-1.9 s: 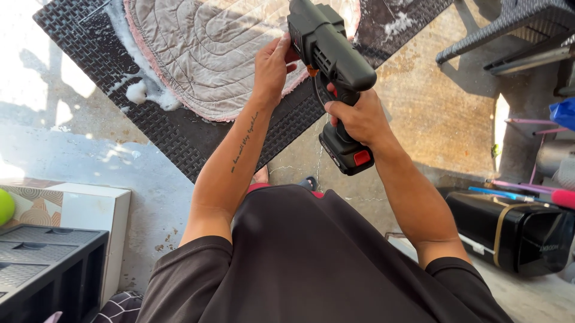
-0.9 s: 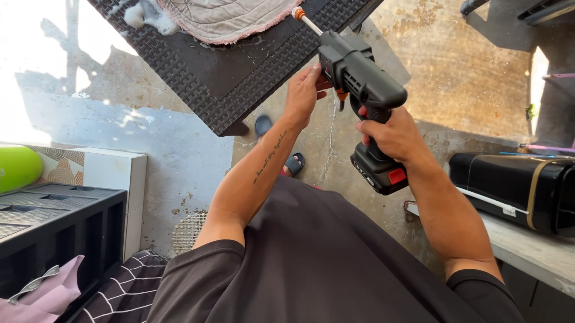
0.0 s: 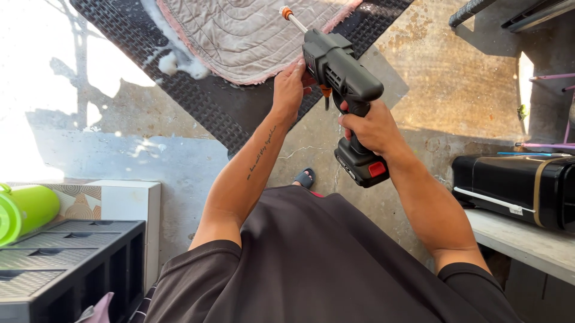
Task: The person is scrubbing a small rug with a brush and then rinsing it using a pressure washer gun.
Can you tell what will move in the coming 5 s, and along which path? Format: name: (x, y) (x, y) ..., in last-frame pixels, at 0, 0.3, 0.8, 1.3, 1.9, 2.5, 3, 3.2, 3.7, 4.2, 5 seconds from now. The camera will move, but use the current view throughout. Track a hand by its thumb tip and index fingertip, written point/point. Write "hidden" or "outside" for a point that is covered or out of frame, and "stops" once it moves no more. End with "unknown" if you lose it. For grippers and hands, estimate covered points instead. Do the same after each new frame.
black cordless pressure washer gun: (341, 72) (320, 46) (333, 16) (344, 15) (354, 130) (330, 173) (307, 128) (295, 105) (281, 62) (271, 30) (300, 135)
left hand: (302, 61)/(314, 65) (284, 38)/(297, 47) (281, 9)/(298, 21) (285, 1)/(303, 19) (314, 113)/(324, 122) (294, 148)/(307, 156) (272, 109)/(284, 120) (262, 88)/(275, 99) (248, 48)/(262, 62) (231, 14)/(249, 30) (264, 120)/(277, 129)
right hand: (342, 121)/(344, 112) (318, 95)/(321, 88) (321, 70)/(327, 60) (327, 62)/(335, 56) (346, 181)/(351, 170) (322, 227)/(327, 208) (289, 179)/(298, 172) (276, 156)/(285, 147) (260, 112)/(269, 106) (254, 90)/(264, 80) (292, 184)/(297, 165)

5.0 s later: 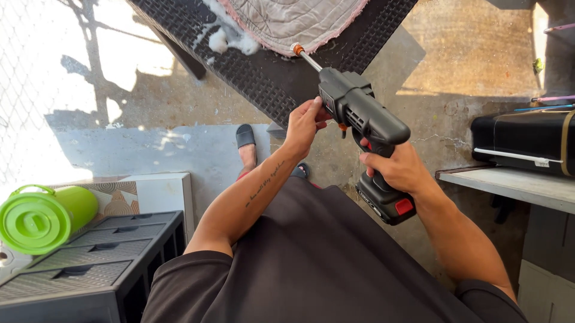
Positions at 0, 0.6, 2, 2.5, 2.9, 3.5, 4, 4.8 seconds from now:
black cordless pressure washer gun: (359, 109) (346, 95) (352, 138) (360, 135) (344, 131) (348, 122) (407, 170) (350, 57)
left hand: (316, 98)/(328, 106) (301, 88)/(313, 94) (313, 122)/(322, 122) (319, 121)/(328, 120) (302, 122)/(311, 120) (302, 111)/(312, 110) (354, 154)/(362, 150) (305, 47)/(318, 52)
right hand: (363, 156)/(364, 138) (351, 148)/(354, 137) (357, 180)/(358, 169) (366, 179)/(366, 164) (356, 179)/(354, 163) (358, 176)/(358, 158) (409, 224)/(410, 207) (362, 113)/(365, 103)

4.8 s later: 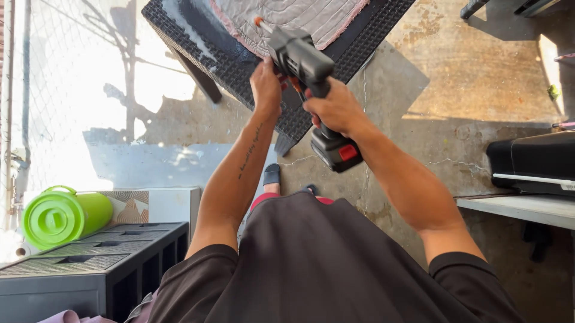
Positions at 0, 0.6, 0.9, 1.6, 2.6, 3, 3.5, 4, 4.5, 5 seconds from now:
black cordless pressure washer gun: (301, 59) (329, 71) (333, 82) (319, 66) (356, 71) (359, 33) (370, 2) outside outside outside
small pink oval rug: (287, 16) (287, 16) (287, 16) (287, 16) (287, 16) (287, 16) (287, 16) (287, 16) outside outside
left hand: (268, 56)/(281, 61) (288, 69)/(305, 72) (294, 81)/(310, 83) (282, 66)/(299, 70) (276, 70)/(265, 64) (266, 53)/(227, 45) (288, 11)/(237, 1) outside (231, 31)/(200, 34) (239, 8)/(213, 5)
right hand: (307, 104)/(310, 96) (339, 118)/(343, 111) (345, 130)/(349, 122) (330, 113)/(334, 107) (359, 115)/(356, 101) (371, 75)/(367, 59) (385, 41)/(380, 22) (414, 19)/outside (404, 24)/(403, 3) (410, 20)/(409, 3)

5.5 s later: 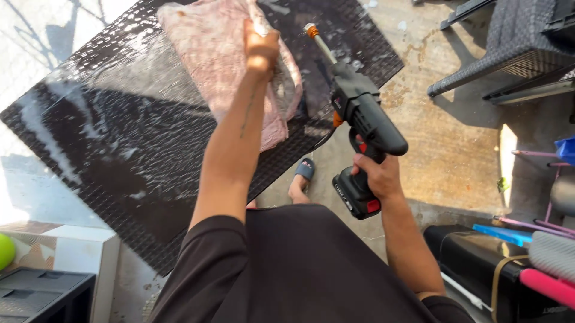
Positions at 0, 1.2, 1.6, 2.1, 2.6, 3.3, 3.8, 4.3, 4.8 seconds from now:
black cordless pressure washer gun: (366, 109) (389, 101) (383, 103) (382, 105) (388, 101) (358, 133) (330, 182) (308, 220) (331, 146)
small pink oval rug: (229, 63) (270, 34) (263, 35) (260, 32) (267, 24) (262, 87) (257, 89) (261, 91) (315, 98)
left hand: (269, 37)/(242, 18) (272, 53)/(241, 61) (275, 50)/(258, 69) (256, 61)/(271, 63) (259, 33)/(245, 29) (196, 129)/(192, 127) (197, 120)/(178, 104) (205, 136)/(194, 123) (210, 99)/(203, 86)
right hand: (357, 158)/(362, 136) (379, 152)/(381, 132) (374, 154)/(376, 134) (372, 156)/(375, 135) (375, 151)/(378, 130) (352, 168)/(352, 152) (323, 215)/(326, 199) (293, 238)/(300, 220) (307, 174)/(325, 167)

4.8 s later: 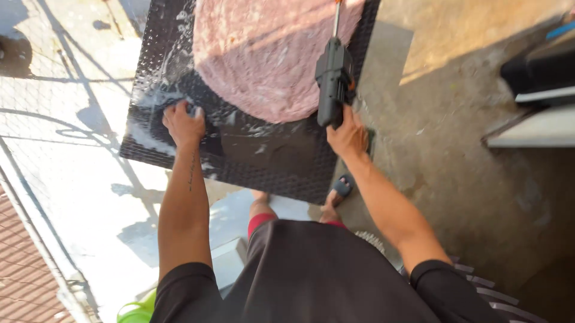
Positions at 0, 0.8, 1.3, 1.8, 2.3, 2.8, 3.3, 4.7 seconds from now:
black cordless pressure washer gun: (333, 83) (337, 50) (337, 50) (337, 50) (337, 50) outside outside outside
small pink oval rug: (270, 45) (270, 45) (270, 45) (270, 45) (270, 45) outside outside outside
black woven plastic table: (252, 81) (273, 86) (277, 78) (269, 39) (256, 17) (244, 36) stops
left hand: (200, 108)/(186, 100) (181, 71)/(153, 72) (173, 80)/(163, 94) (188, 106)/(184, 124) (208, 101)/(196, 122) (297, 57)/(295, 45) (306, 46)/(305, 50) outside
right hand: (328, 121)/(342, 102) (373, 114)/(383, 116) (379, 91)/(369, 92) (375, 21)/(368, 27) outside (328, 38)/(334, 4) (391, 65)/(395, 59) (385, 48)/(387, 41)

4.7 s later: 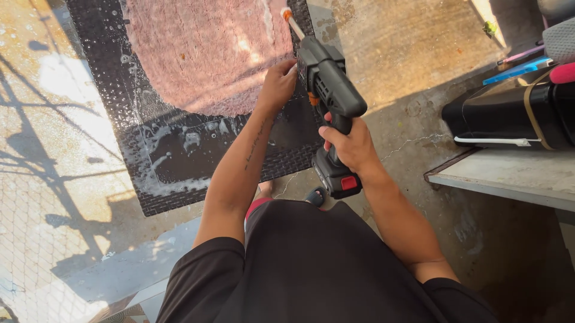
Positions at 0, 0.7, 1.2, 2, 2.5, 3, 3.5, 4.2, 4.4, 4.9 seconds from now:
black cordless pressure washer gun: (329, 79) (319, 108) (315, 97) (373, 263) (375, 268) (329, 209) (304, 150) (291, 105) (291, 124) (299, 193)
left hand: (297, 66)/(300, 64) (245, 25)/(252, 29) (241, 17)/(246, 19) (307, 144)/(316, 143) (320, 159)/(324, 155) (309, 135)/(312, 128) (305, 104)/(309, 97) (302, 57)/(305, 50) (300, 65)/(303, 56) (299, 151)/(302, 142)
right hand: (323, 129)/(327, 120) (332, 164)/(336, 150) (327, 157)/(333, 152) (332, 195)/(334, 179) (349, 206)/(340, 195) (329, 174)/(323, 166) (323, 137)/(318, 131) (319, 97)/(315, 91) (320, 108)/(316, 96) (318, 190)/(314, 181)

